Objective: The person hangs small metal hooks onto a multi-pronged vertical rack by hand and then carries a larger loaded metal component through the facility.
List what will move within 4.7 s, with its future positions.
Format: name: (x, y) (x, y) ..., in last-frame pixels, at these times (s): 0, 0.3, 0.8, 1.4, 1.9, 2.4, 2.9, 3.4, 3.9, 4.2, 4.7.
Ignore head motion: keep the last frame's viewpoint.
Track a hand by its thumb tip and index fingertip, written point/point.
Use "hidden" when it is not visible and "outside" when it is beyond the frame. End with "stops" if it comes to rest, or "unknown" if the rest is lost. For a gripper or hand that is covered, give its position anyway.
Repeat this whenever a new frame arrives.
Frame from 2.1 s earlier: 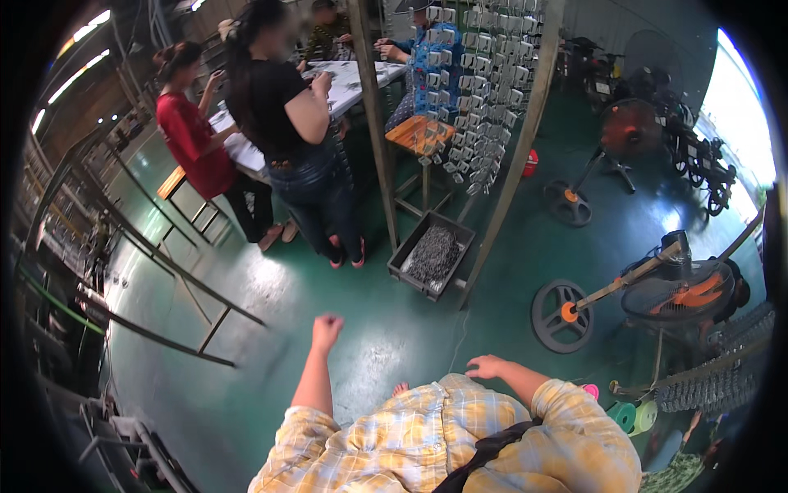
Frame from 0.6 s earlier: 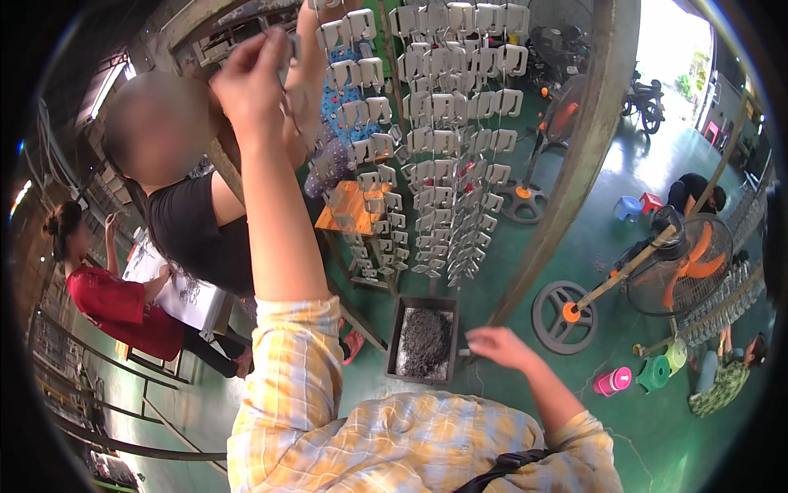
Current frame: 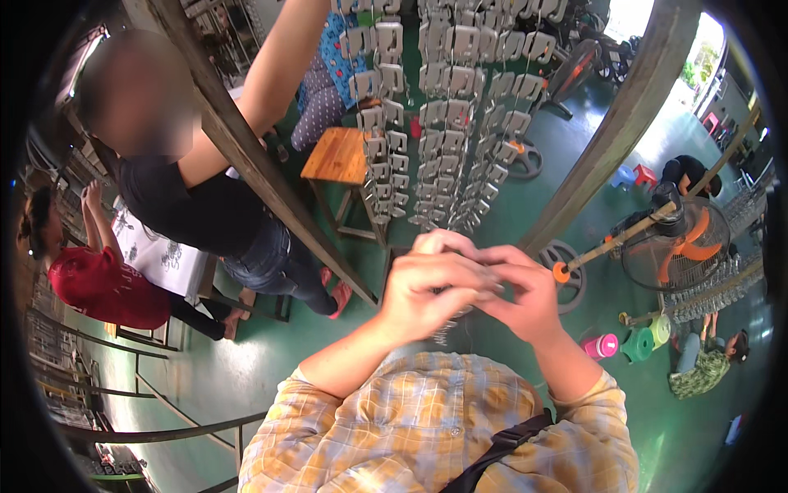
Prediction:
wire string of metal buckles: (448, 323) (551, 333) (588, 342) (534, 346) (558, 354) (584, 419) outside outside hidden hidden hidden
wire string of metal buckles: hidden hidden hidden hidden hidden (397, 121) (572, 299) (693, 387) (711, 418) (715, 423) (727, 416)
left hand: (476, 292)/(482, 287) (539, 340)/(546, 333) (581, 348)/(587, 336) outside outside outside (671, 147)/(657, 110) (742, 347)/(744, 335) (730, 394)/(732, 391) (725, 409)/(727, 406) unknown
right hand: (473, 299)/(477, 274) (523, 340)/(532, 315) (575, 341)/(578, 327) (575, 324)/(582, 316) (593, 346)/(600, 341) (607, 420)/(617, 417) outside outside unknown

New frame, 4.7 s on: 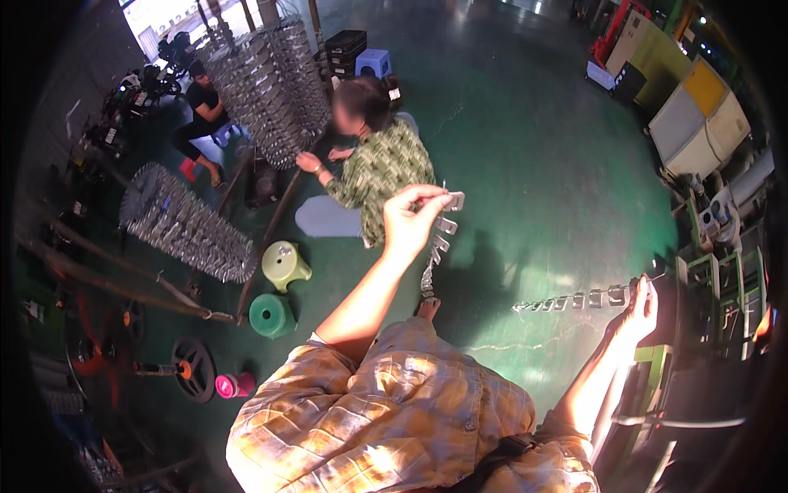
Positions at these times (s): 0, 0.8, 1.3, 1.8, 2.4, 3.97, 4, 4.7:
wire string of metal buckles: (579, 299) (554, 96) (514, 49) (466, 20) (415, 9) (349, 15) (349, 15) (346, 21)
wire string of metal buckles: (438, 246) (476, 87) (461, 55) (426, 39) (373, 41) (324, 58) stops
left hand: (446, 199)/(442, 193) (471, 74)/(469, 72) (458, 47)/(455, 46) (417, 33)/(415, 33) (360, 34)/(358, 36) (314, 58)/(313, 59) stops
right hand: (643, 282)/(645, 277) (579, 64)/(578, 62) (530, 24)/(528, 23) (472, 1)/outside outside (347, 11)/(344, 10) (347, 12)/(344, 10) (345, 18)/(342, 17)

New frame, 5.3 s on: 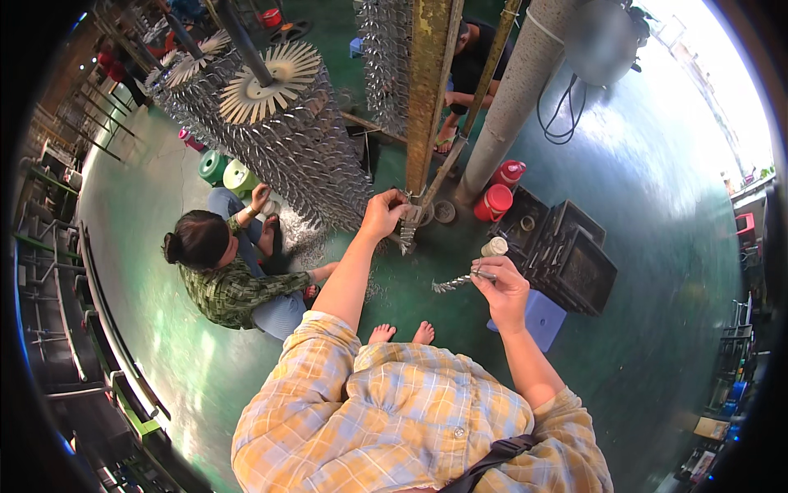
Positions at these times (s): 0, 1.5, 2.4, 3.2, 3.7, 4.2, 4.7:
wire string of metal buckles: (456, 282) (418, 240) (410, 240) (402, 237) (401, 241) (398, 243) (401, 236)
right hand: (473, 280)/(477, 271) (417, 236)/(414, 225) stops

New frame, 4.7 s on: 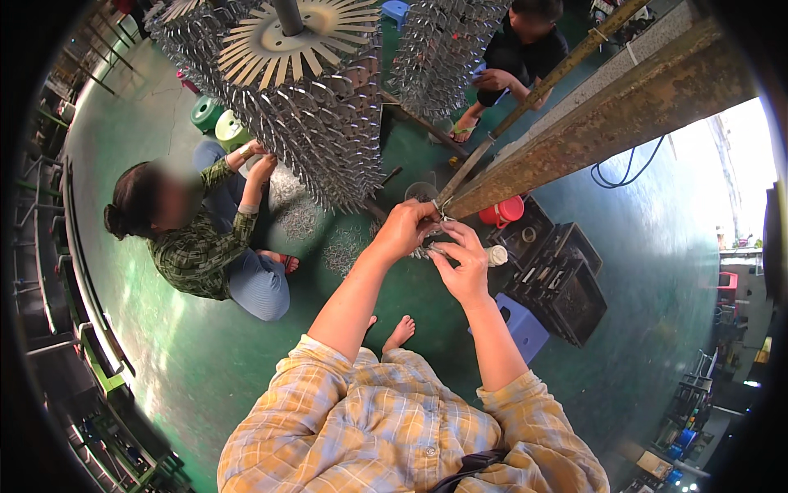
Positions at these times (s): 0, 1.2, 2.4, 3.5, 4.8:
wire string of metal buckles: (421, 251) (436, 244) (422, 230) hidden hidden
left hand: (433, 226)/(434, 218) (438, 221)/(439, 213) (383, 259)/(383, 251) (267, 390)/(266, 388) (153, 352)/(155, 353)
right hand: (433, 254)/(436, 246) (444, 240)/(449, 234) (434, 232)/(440, 227) (377, 320)/(391, 307) (154, 255)/(160, 246)

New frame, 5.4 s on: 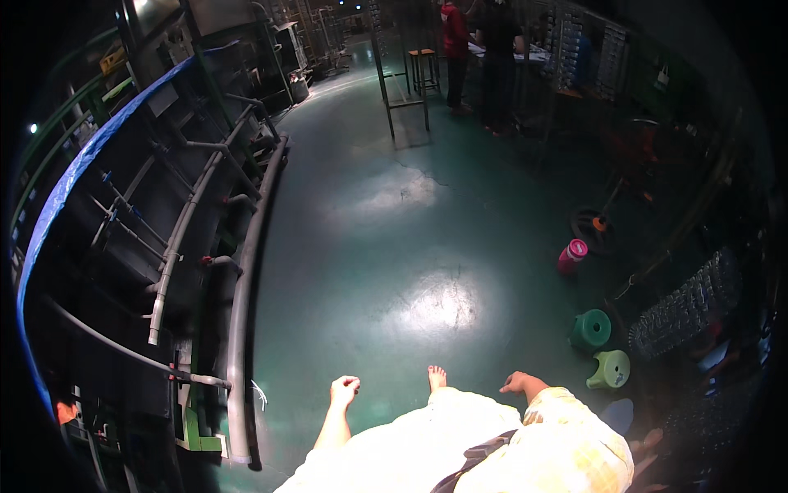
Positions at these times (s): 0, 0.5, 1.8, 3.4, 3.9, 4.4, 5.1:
left hand: (357, 382)/(358, 380) (333, 363)/(333, 363) (329, 160)/(329, 162) (381, 12)/(386, 11) outside outside (384, 23)/(384, 23)
right hand: (499, 392)/(505, 385) (425, 217)/(423, 218) (375, 70)/(369, 70) unknown

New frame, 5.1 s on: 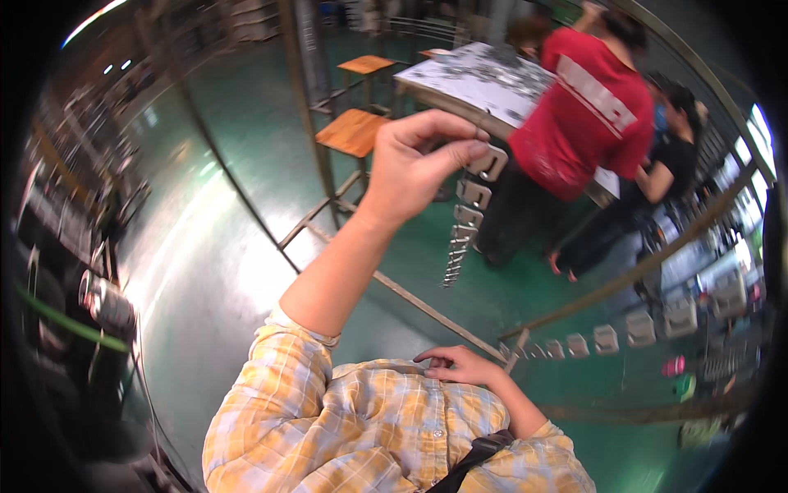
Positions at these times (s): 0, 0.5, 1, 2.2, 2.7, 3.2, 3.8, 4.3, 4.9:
wire string of metal buckles: (468, 212) (229, 267) (149, 283) (121, 174) (121, 155) (118, 137) (112, 132) (104, 139) (104, 150)
left hand: (478, 148)/(478, 137) (200, 238)/(196, 232) (125, 260)/(122, 259) (106, 160)/(105, 160) (107, 140)/(106, 141) (107, 124)/(105, 124) (99, 118)/(98, 119) (94, 125)/(93, 127) (90, 133)/(89, 133)
right hand: (427, 374)/(419, 360) (327, 342)/(333, 336) (269, 307)/(270, 307) (222, 190)/(231, 195) (202, 150)/(208, 152) (197, 127)/(203, 129) (184, 111)/(189, 111) (170, 115)/(173, 116) (162, 118)/(165, 120)

